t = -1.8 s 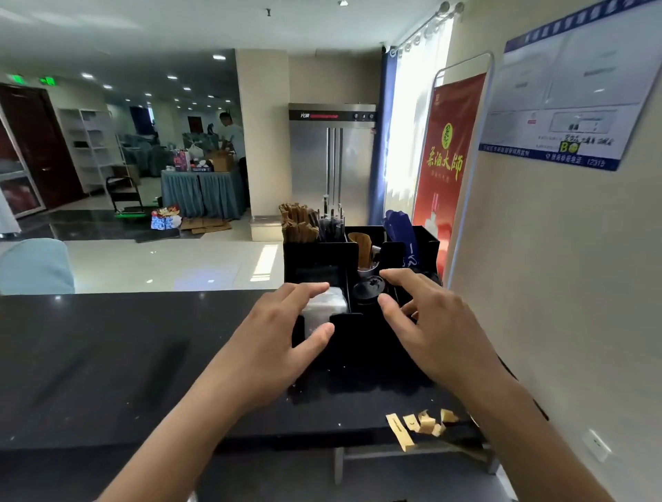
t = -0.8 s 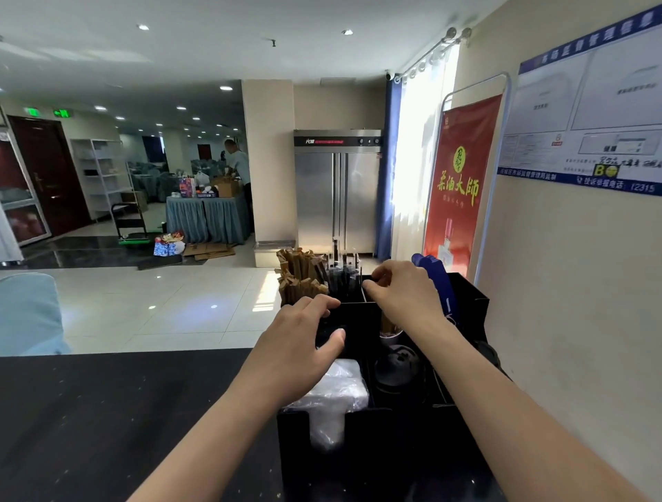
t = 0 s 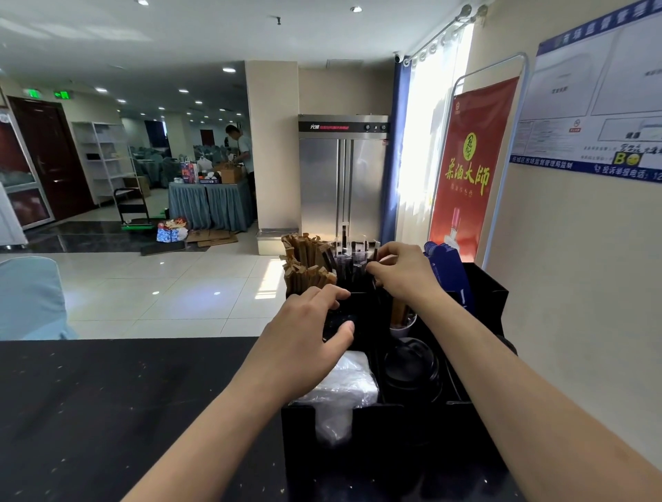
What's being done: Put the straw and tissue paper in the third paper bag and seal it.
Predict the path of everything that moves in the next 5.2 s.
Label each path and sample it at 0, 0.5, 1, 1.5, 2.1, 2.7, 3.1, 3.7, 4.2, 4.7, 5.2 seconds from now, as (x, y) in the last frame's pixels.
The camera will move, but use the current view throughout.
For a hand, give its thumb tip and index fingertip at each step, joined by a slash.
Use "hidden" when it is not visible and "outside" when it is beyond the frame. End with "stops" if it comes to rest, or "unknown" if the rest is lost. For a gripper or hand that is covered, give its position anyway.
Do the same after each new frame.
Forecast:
wrapped black straws: (370, 267) (382, 243) (390, 285) (392, 471) outside outside outside outside outside outside hidden
left hand: (352, 317)/(351, 286) (361, 311)/(360, 274) (369, 334)/(367, 277) (392, 475)/(408, 439) outside outside outside outside outside outside outside
right hand: (367, 262)/(371, 257) (387, 219)/(387, 211) (408, 233)/(407, 221) (410, 368)/(404, 351) outside/(375, 497) outside outside outside outside outside outside

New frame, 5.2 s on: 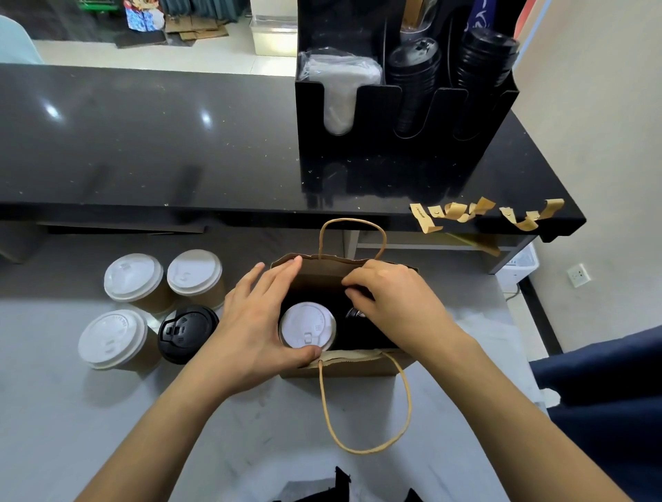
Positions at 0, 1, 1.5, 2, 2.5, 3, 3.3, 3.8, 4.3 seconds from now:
white tissue paper: (494, 370) (494, 370) (494, 370) (488, 361) (486, 351) (483, 362) (486, 354) (485, 354) (489, 306)
left hand: (319, 350)/(299, 255) (315, 315)/(292, 241) (315, 323)/(300, 250) (323, 342)/(310, 264) (324, 351)/(311, 270) stops
right hand: (351, 283)/(342, 278) (451, 248)/(445, 239) (485, 291)/(478, 289) (459, 392)/(475, 371) (490, 380)/(475, 372) (516, 380)/(503, 369) (478, 395)/(464, 381) (475, 384)/(473, 383) (503, 298)/(524, 281)

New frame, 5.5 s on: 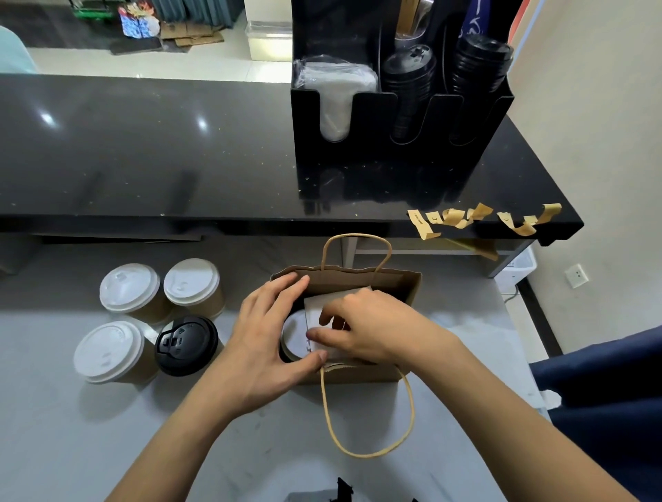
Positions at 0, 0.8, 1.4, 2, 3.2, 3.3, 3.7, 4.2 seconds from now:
white tissue paper: (333, 316) (346, 317) (346, 317) hidden hidden hidden hidden hidden
left hand: (323, 353)/(308, 277) (275, 314)/(282, 281) (283, 347)/(297, 318) (285, 322)/(275, 298) (284, 315)/(289, 303) (283, 315)/(289, 303) (283, 316)/(288, 303) (286, 328)/(291, 318)
right hand: (307, 331)/(323, 324) (434, 293)/(423, 303) (409, 327)/(399, 322) (409, 322)/(408, 312) (442, 238)/(419, 249) (436, 230)/(416, 242) (421, 226)/(420, 229) (428, 228)/(422, 228)

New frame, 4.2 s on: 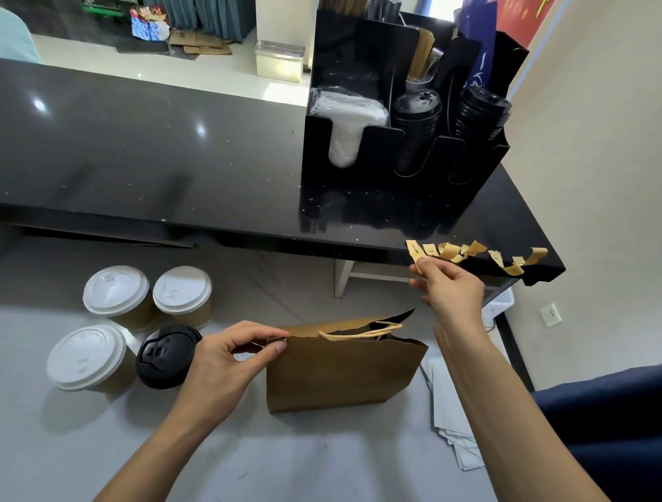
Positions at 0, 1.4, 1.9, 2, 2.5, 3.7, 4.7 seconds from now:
brown paper bag: (341, 365) (337, 390) (334, 393) (333, 393) (331, 390) (338, 380) (342, 381)
tan sealing sticker: (417, 255) (359, 381) (298, 356) (298, 354) (297, 352) (297, 361) (300, 364)
left hand: (280, 347)/(286, 338) (280, 367)/(283, 360) (281, 378)/(284, 365) (281, 381)/(284, 367) (282, 378)/(297, 351) (281, 371)/(295, 363) (301, 363)/(289, 364)
right hand: (425, 260)/(419, 259) (364, 396)/(361, 401) (300, 372)/(298, 370) (300, 371)/(298, 370) (298, 364)/(296, 366) (294, 372)/(311, 384) (316, 380)/(328, 398)

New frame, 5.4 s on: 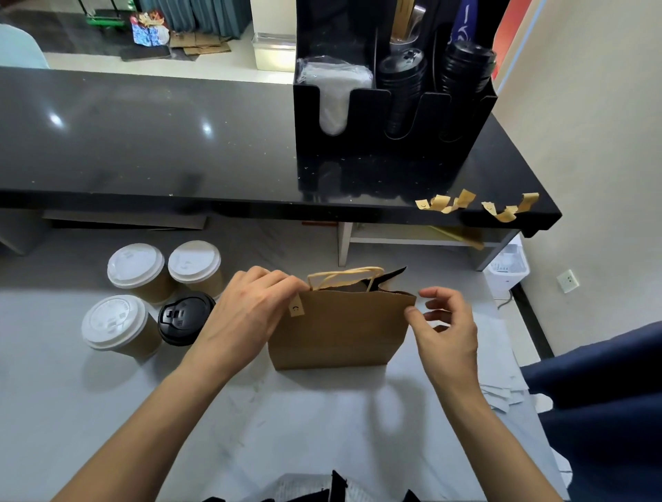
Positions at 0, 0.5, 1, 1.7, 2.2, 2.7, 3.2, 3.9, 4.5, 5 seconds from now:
brown paper bag: (339, 325) (342, 324) (342, 322) (334, 315) stops
tan sealing sticker: (429, 204) (429, 204) (429, 204) (429, 204) (429, 204) (429, 204) (428, 207) (424, 205) (407, 235) (407, 266)
left hand: (287, 297)/(303, 290) (311, 293)/(311, 286) (357, 316)/(361, 291) (377, 283)/(376, 239) (375, 283)/(378, 254) (376, 283)/(377, 256) (375, 281)/(378, 259) (375, 279)/(377, 259) (375, 283)/(377, 266) (376, 284)/(378, 280)
right hand: (411, 307)/(423, 294) (400, 300)/(404, 265) (399, 288)/(405, 273) (397, 283)/(403, 276) (429, 235)/(431, 225) (427, 216)/(437, 205) (424, 218)/(429, 207) (417, 206)/(421, 199) (421, 236)/(421, 225) (416, 267)/(418, 258)

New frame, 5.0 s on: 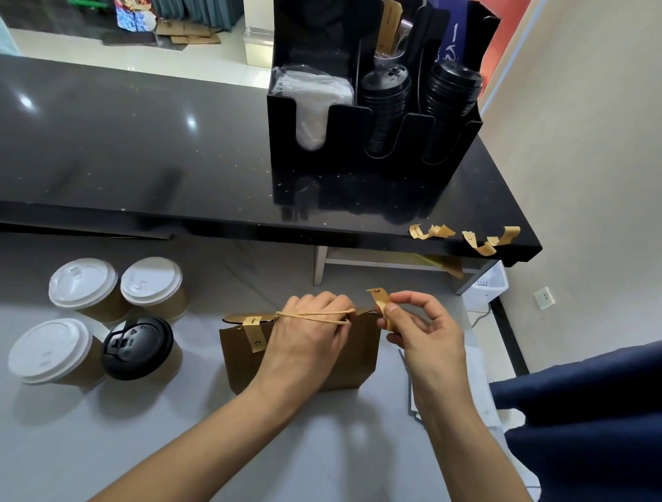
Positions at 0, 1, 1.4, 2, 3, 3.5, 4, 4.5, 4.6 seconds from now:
tan sealing sticker: (381, 301) (365, 317) (366, 326) (364, 336) (362, 330) stops
left hand: (346, 320)/(349, 316) (340, 325)/(358, 311) (348, 313)/(364, 299) (352, 314)/(361, 304) (365, 312)/(358, 310) (362, 310)/(359, 309) (335, 339)/(349, 295) (232, 344)/(251, 343) (207, 344)/(215, 332)
right hand: (390, 304)/(393, 296) (376, 316)/(386, 317) (376, 323)/(380, 323) (367, 327)/(368, 331) (362, 331)/(380, 330) (356, 343)/(361, 339) (358, 344)/(362, 342) (360, 363)/(369, 347) (361, 368)/(372, 347)

